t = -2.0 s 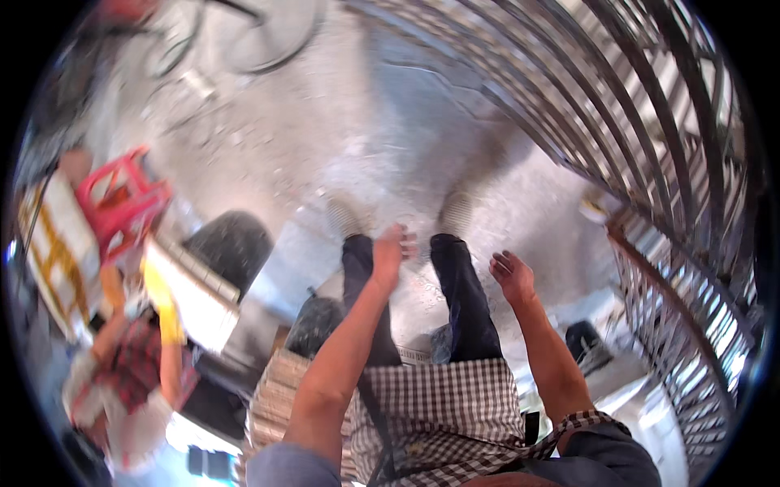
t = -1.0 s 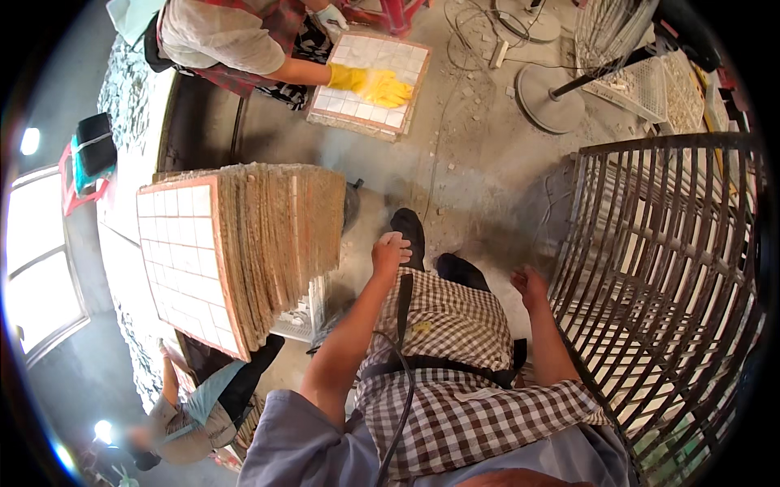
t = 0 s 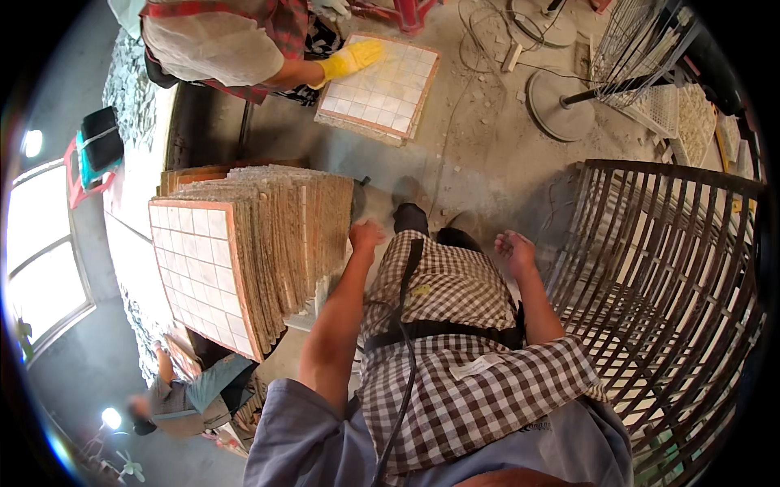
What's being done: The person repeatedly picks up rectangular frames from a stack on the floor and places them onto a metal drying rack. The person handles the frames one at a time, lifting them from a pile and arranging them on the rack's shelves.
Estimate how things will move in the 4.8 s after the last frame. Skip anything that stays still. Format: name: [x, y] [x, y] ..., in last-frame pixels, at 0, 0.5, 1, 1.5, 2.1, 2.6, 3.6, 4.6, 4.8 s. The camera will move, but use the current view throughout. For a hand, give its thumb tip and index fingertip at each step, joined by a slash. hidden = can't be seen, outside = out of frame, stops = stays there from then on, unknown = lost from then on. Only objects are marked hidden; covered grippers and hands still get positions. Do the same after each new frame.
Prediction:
orange-edged frame with white tiles: [379, 85] [379, 85] [383, 84] [382, 84] [383, 84] [394, 84] [520, 268] [535, 265] [536, 266]
left hand: [372, 220]/[373, 219] [341, 168]/[341, 167] [327, 112]/[319, 105] [320, 108]/[318, 104] [313, 79]/[314, 95] [309, 71]/[318, 83] [519, 220]/[504, 227] [554, 221]/[546, 218] [557, 221]/[549, 219]
right hand: [512, 233]/[506, 231] [452, 184]/[451, 183] [417, 136]/[429, 135] [408, 135]/[422, 133] [430, 120]/[416, 128] [439, 129]/[420, 142] [490, 313]/[484, 306] [510, 302]/[507, 295] [511, 301]/[508, 294]

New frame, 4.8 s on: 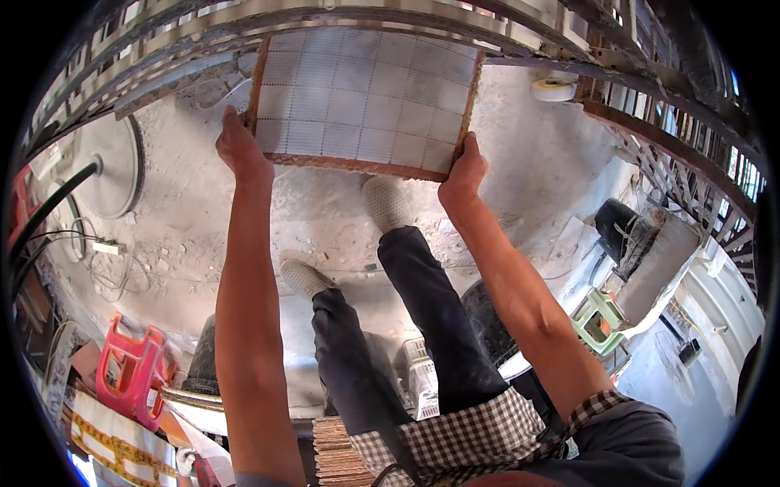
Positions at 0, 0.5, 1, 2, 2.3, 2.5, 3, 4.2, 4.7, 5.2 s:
orange-edged frame with white tiles: [366, 97] [364, 77] [373, 55] [364, 51] hidden hidden hidden hidden hidden hidden
left hand: [227, 106]/[243, 108] [229, 83]/[250, 81] [237, 62]/[248, 55] [253, 68]/[279, 71] [310, 271]/[328, 260] [310, 367]/[322, 353] [327, 418]/[329, 406] [318, 436]/[319, 424] [316, 428]/[313, 418] [296, 438]/[298, 436]
right hand: [472, 134]/[456, 144] [488, 91]/[471, 91] [495, 77]/[476, 66] [493, 80]/[474, 82] [464, 201]/[455, 198] [411, 263]/[402, 251] [349, 324]/[345, 308] [292, 409]/[294, 403] [294, 404]/[293, 397] [275, 412]/[267, 391]

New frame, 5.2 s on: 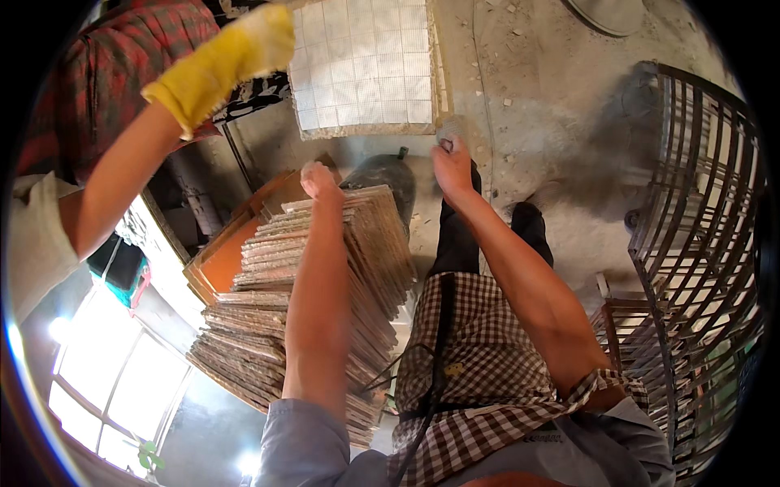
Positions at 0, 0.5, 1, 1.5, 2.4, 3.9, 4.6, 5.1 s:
tan-edged frame with white tiles: [362, 63] [357, 71] [354, 64] [351, 62] [608, 133] [648, 117] [660, 117] [662, 118]
left hand: [315, 163]/[323, 165] [282, 126]/[298, 128] [274, 114]/[288, 126] [259, 123]/[277, 125] [537, 62]/[522, 85] [651, 54]/[644, 61] [654, 65]/[653, 75] [663, 71]/[663, 80]
right hand: [434, 148]/[446, 133] [431, 132]/[434, 128] [431, 112]/[430, 128] [442, 89]/[433, 112] [608, 212]/[591, 207] [644, 176]/[639, 164] [647, 171]/[645, 159] [654, 172]/[653, 161]

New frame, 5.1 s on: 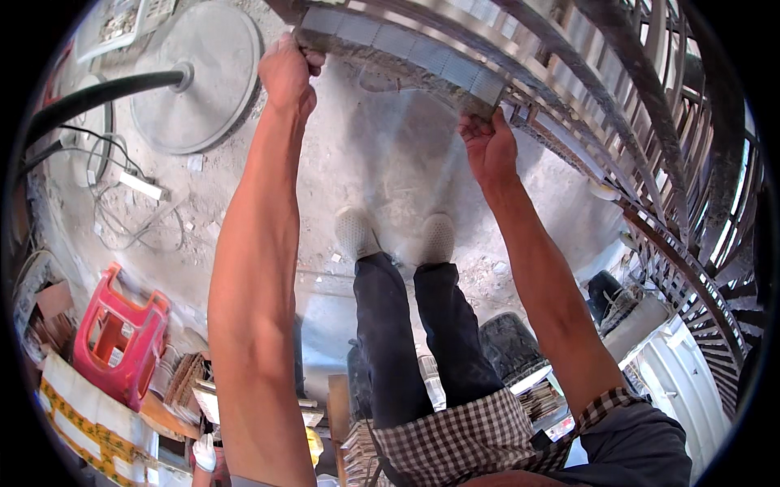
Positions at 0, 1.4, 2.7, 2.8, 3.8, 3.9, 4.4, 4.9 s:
tan-edged frame with white tiles: [400, 56] [427, 66] hidden hidden hidden hidden hidden hidden
tan-edged frame with white tiles: [305, 415] [305, 415] [305, 415] [305, 415] [258, 426] [260, 427] [263, 423] [259, 437]
left hand: [291, 33]/[312, 37] [310, 9]/[330, 24] [351, 433]/[350, 426] [347, 436]/[345, 429] [281, 427]/[287, 414] [280, 424]/[286, 412] [281, 420]/[289, 412] [277, 435]/[288, 426]
right hand: [500, 111]/[481, 103] [512, 101]/[493, 91] [357, 383]/[354, 377] [352, 392]/[349, 386] [307, 406]/[304, 391] [307, 407]/[305, 391] [306, 405]/[308, 392] [285, 413]/[303, 403]

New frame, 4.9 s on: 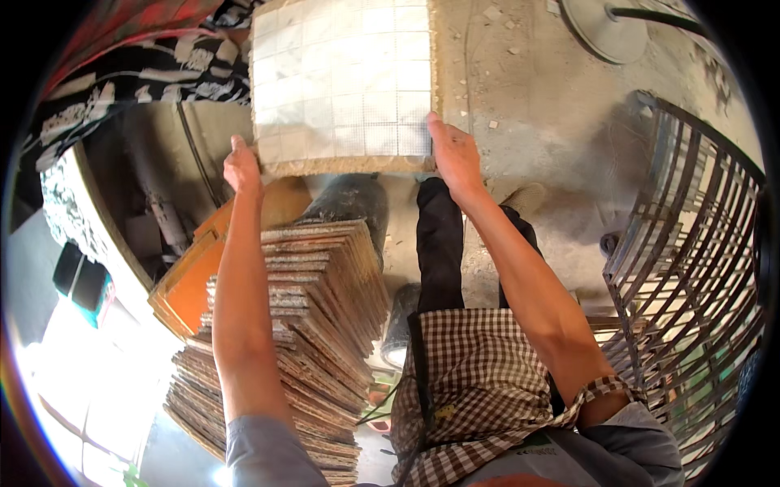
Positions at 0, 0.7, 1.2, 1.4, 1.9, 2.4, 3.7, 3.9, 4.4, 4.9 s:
tan-edged frame with white tiles: [344, 80] [435, 61] [625, 179] [641, 194] [654, 182] [661, 172] [672, 170] [671, 170] hidden hidden
left hand: [238, 135]/[254, 149] [231, 114]/[260, 119] [545, 100]/[527, 117] [617, 117]/[589, 123] [649, 110]/[629, 107] [666, 106]/[650, 110] [679, 118]/[675, 127] [678, 117]/[673, 125] [651, 133]/[642, 141] [512, 220]/[513, 222]
right hand: [438, 119]/[433, 142] [530, 116]/[496, 138] [606, 244]/[587, 244] [607, 252]/[592, 245] [613, 239]/[604, 227] [624, 229]/[618, 214] [655, 217]/[655, 208] [655, 217]/[654, 207] [626, 219]/[620, 208] [606, 220]/[596, 215]

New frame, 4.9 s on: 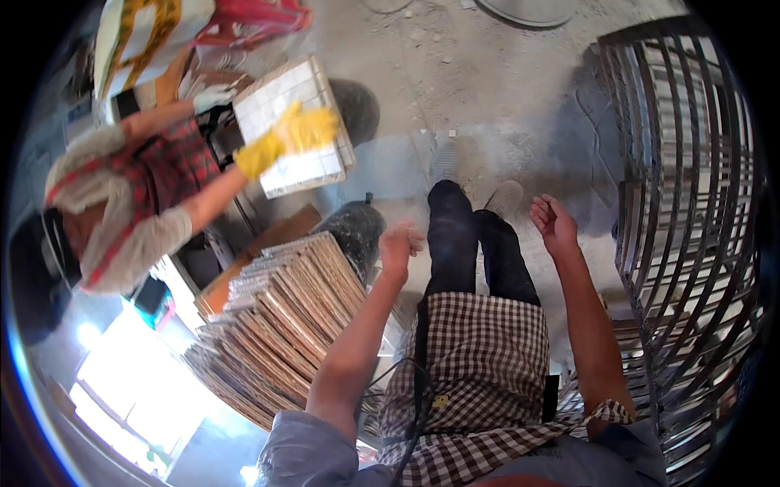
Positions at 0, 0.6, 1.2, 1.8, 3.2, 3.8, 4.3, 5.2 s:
tan-edged frame with white tiles: [290, 128] [290, 128] [290, 128] [290, 128] [281, 149] [279, 135] [336, 135] [609, 142]
left hand: [404, 221]/[414, 223] [324, 239]/[329, 235] [333, 252]/[335, 245] [331, 247]/[333, 240] [246, 190]/[259, 197] [233, 189]/[252, 186] [238, 184]/[265, 179] [556, 51]/[523, 66]
right hand: [553, 200]/[543, 196] [425, 185]/[421, 186] [370, 200]/[370, 202] [377, 193]/[377, 193] [340, 171]/[344, 174] [329, 139]/[334, 153] [422, 191]/[400, 206] [601, 238]/[589, 221]

